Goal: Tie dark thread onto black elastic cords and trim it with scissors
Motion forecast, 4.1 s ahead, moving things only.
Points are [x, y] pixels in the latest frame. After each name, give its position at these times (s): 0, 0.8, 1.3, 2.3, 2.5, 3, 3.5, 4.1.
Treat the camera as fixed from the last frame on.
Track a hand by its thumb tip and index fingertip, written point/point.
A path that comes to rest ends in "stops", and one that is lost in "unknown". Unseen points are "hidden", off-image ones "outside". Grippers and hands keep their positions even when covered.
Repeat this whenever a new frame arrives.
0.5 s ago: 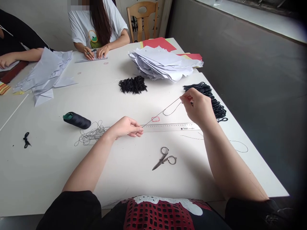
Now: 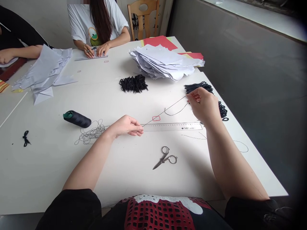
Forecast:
small metal scissors: [165, 158] [160, 156] [152, 141] [153, 143] [152, 144] [155, 150] [153, 154] [153, 154]
black elastic cord: [177, 105] [169, 115] stops
right hand: [187, 97]/[187, 99] [169, 153]/[161, 152] [148, 149]/[159, 149] [155, 149]/[158, 149] [159, 148]/[156, 148] [166, 148]/[156, 150] [148, 135]/[146, 136] [141, 134]/[139, 137]

